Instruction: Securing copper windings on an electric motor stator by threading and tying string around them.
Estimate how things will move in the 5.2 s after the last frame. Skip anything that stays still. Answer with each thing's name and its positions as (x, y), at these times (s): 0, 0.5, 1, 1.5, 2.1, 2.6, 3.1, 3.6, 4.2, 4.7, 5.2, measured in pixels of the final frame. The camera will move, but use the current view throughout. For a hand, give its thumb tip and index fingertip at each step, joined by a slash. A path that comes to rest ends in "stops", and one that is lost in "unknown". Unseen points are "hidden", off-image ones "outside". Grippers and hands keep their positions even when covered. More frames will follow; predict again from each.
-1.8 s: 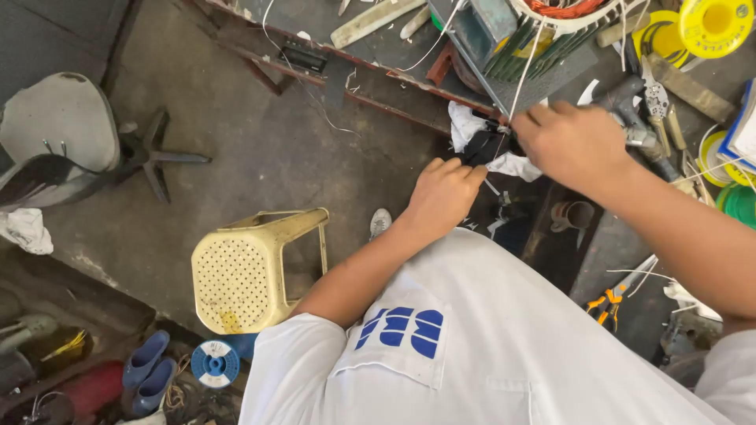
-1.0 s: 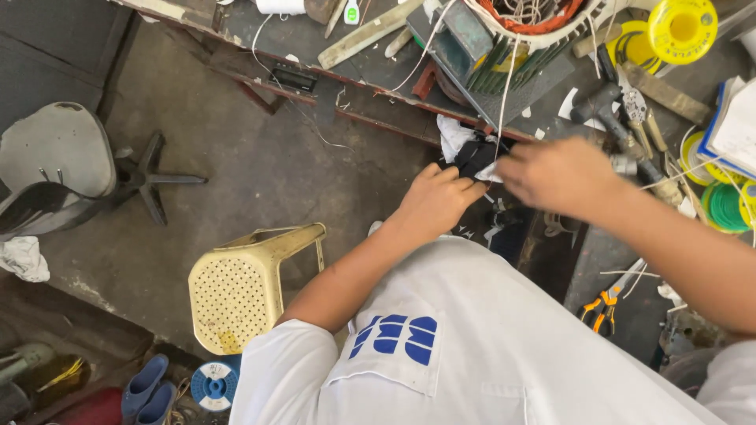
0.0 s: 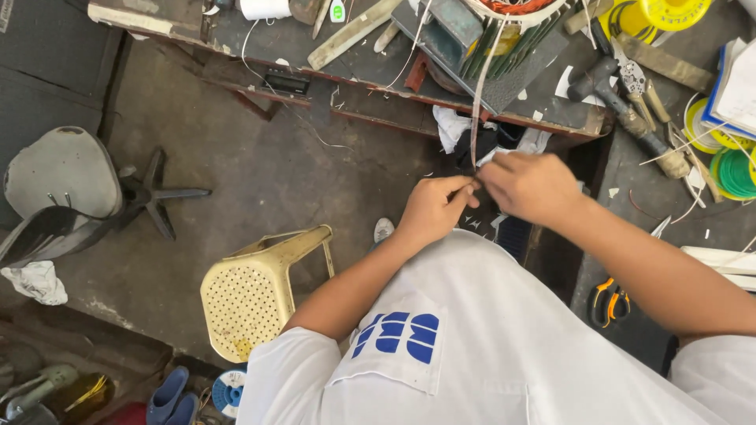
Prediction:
metal utility knife: hidden hidden hidden hidden (511, 122) (526, 132) (514, 131) (513, 120) (503, 127) hidden hidden
left hand: (470, 191)/(481, 190) (461, 173)/(486, 172) (475, 185)/(483, 178) (467, 188)/(477, 184) (467, 194)/(473, 181) (437, 183)/(466, 166) (428, 174)/(434, 170) (431, 173)/(453, 185) (453, 173)/(454, 165) (443, 178)/(454, 167) (445, 183)/(458, 178)
right hand: (488, 178)/(492, 177) (492, 129)/(504, 139) (498, 129)/(498, 127) (488, 149)/(489, 144) (514, 122)/(526, 126) (511, 127)/(515, 128) (507, 131)/(505, 134) (505, 119)/(503, 122) (498, 126)/(497, 131) (482, 174)/(482, 172) (499, 145)/(509, 145)

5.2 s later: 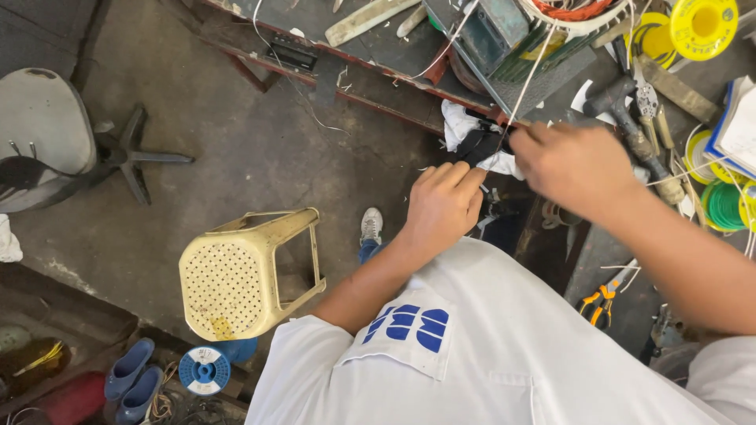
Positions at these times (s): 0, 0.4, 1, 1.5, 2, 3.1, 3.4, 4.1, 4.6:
metal utility knife: hidden hidden hidden hidden hidden hidden hidden (521, 187) (542, 217)
white-sleeved copper lead wire: (520, 97) (521, 93) (522, 95) (522, 94) (519, 95) (508, 94) (511, 97) (509, 106) (491, 89)
left hand: (466, 184)/(480, 180) (466, 184)/(479, 179) (473, 188)/(478, 187) (480, 189)/(494, 192) (479, 186)/(492, 187) (479, 176)/(486, 174) (477, 181)/(482, 182) (468, 192)/(498, 189) (456, 168)/(461, 160)
right hand: (525, 151)/(536, 152) (507, 183)/(521, 181) (509, 189)/(520, 180) (519, 145)/(525, 144) (498, 179)/(500, 171) (496, 147)/(502, 149) (491, 186)/(493, 181) (524, 189)/(518, 196) (540, 200)/(529, 207)

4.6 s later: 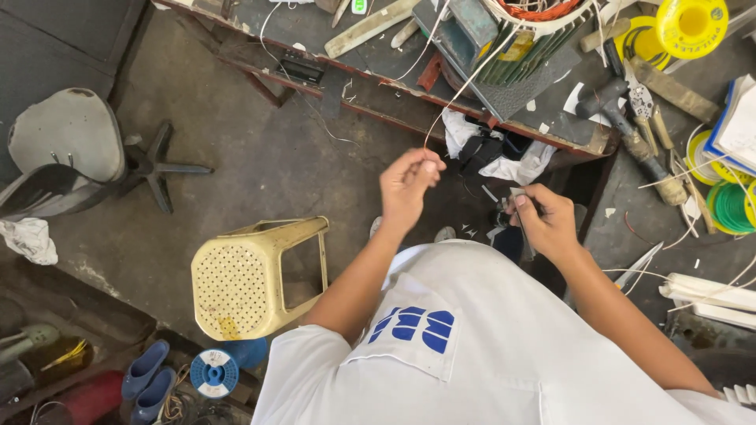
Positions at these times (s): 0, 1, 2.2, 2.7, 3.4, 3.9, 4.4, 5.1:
metal utility knife: (523, 213) (491, 133) (494, 135) (489, 145) hidden hidden hidden hidden
white-sleeved copper lead wire: (463, 87) (503, 94) (499, 97) (495, 99) (499, 92) (492, 100) stops
left hand: (433, 163)/(438, 156) (459, 181)/(472, 181) (443, 172)/(455, 175) (462, 174)/(476, 187) (466, 181)/(462, 188) (460, 183)/(455, 190) (455, 188)/(444, 196) (450, 197)/(439, 212)
right hand: (521, 196)/(510, 203) (507, 134)/(509, 136) (516, 139)/(531, 141) (506, 148)/(517, 153) (507, 145)/(504, 142) (500, 125)/(508, 127) (474, 174)/(479, 175) (465, 192)/(465, 192)

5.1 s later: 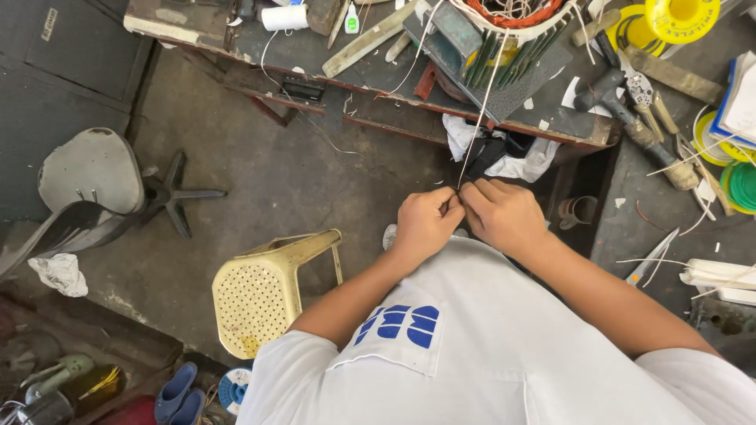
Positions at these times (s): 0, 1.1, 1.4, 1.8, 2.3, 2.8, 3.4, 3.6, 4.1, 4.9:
metal utility knife: hidden hidden hidden (487, 195) (513, 200) (536, 162) hidden hidden hidden hidden
white-sleeved copper lead wire: (483, 109) (484, 103) (482, 108) (482, 110) (464, 103) (512, 101) (506, 94) (506, 97) stops
left hand: (455, 203)/(446, 219) (466, 182)/(471, 180) (459, 191)/(463, 193) (433, 199)/(446, 211) (434, 181)/(442, 173) (494, 174)/(489, 195) (475, 191)/(476, 202) (467, 189)/(471, 208) (472, 194)/(474, 213) (469, 191)/(472, 205)
right hand: (469, 197)/(469, 197) (475, 165)/(479, 166) (465, 192)/(470, 194) (490, 200)/(493, 202) (508, 199)/(503, 206) (541, 160)/(541, 159) (515, 158)/(533, 161) (508, 155)/(516, 148) (506, 186)/(519, 188) (514, 155)/(516, 150)

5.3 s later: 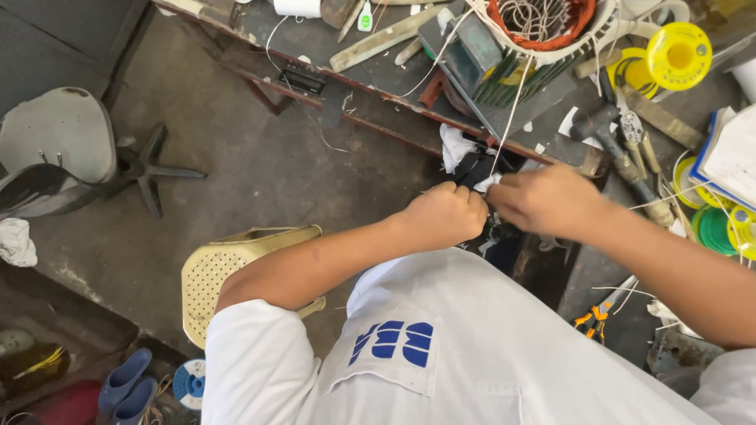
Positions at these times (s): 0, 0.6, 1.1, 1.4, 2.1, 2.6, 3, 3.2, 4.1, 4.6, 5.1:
metal utility knife: hidden (546, 165) (539, 167) (535, 192) hidden hidden hidden hidden (523, 261) (532, 280) (524, 266)
white-sleeved copper lead wire: (510, 118) (510, 121) (507, 113) (506, 114) (513, 121) (502, 125) (499, 127) (500, 125) (523, 133) stops
left hand: (468, 203)/(462, 218) (469, 197)/(466, 190) (451, 180)/(477, 178) (469, 186)/(485, 176) (455, 193)/(468, 201) (463, 206)/(465, 209) (462, 206)/(471, 207) (463, 208)/(471, 210) (525, 88)/(532, 97) outside outside/(567, 4)
right hand: (499, 209)/(508, 202) (525, 122)/(527, 131) (546, 121)/(534, 128) (534, 163)/(527, 161) (518, 159)/(520, 148) (483, 198)/(489, 198) (488, 197)/(486, 202) (480, 203)/(479, 205) (530, 241)/(527, 243) (544, 265)/(535, 258) (535, 250)/(525, 245)

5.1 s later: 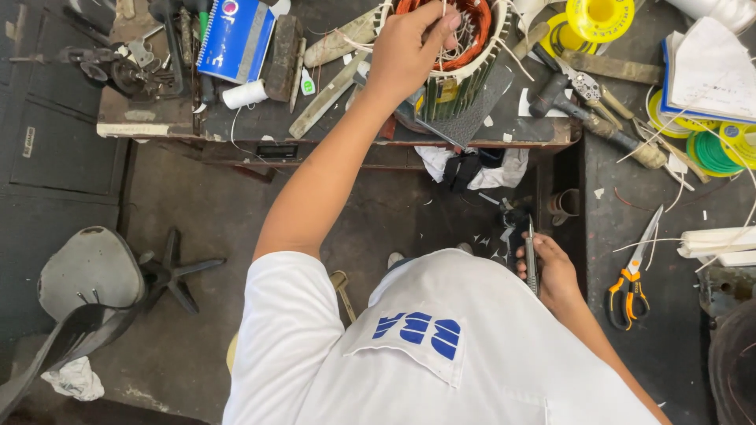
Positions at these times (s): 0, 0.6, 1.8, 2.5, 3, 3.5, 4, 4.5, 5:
green motor stator with copper windings: (451, 53) (451, 53) (451, 53) (451, 53) (451, 53) (451, 53) (451, 53) (440, 61) (434, 58)
metal utility knife: (530, 257) (531, 257) (490, 174) hidden hidden (447, 186) (437, 244) (521, 234) (554, 238)
white-sleeved copper lead wire: (462, 153) (462, 153) (460, 142) (441, 138) (441, 139) (437, 144) (447, 143) stops
left hand: (451, 22)/(456, 29) (455, 123)/(471, 104) (458, 209)/(487, 209) (426, 209)/(437, 223) (436, 216)/(442, 228) (443, 221)/(448, 222) (429, 245)/(434, 245) (421, 116)/(399, 100) (390, 142)/(401, 139)
right hand: (534, 239)/(523, 236) (535, 239)/(524, 237) (511, 176)/(503, 173) (486, 166)/(476, 162) (489, 174)/(476, 173) (470, 191)/(459, 189) (455, 247)/(444, 240) (522, 231)/(518, 223) (552, 234)/(546, 227)

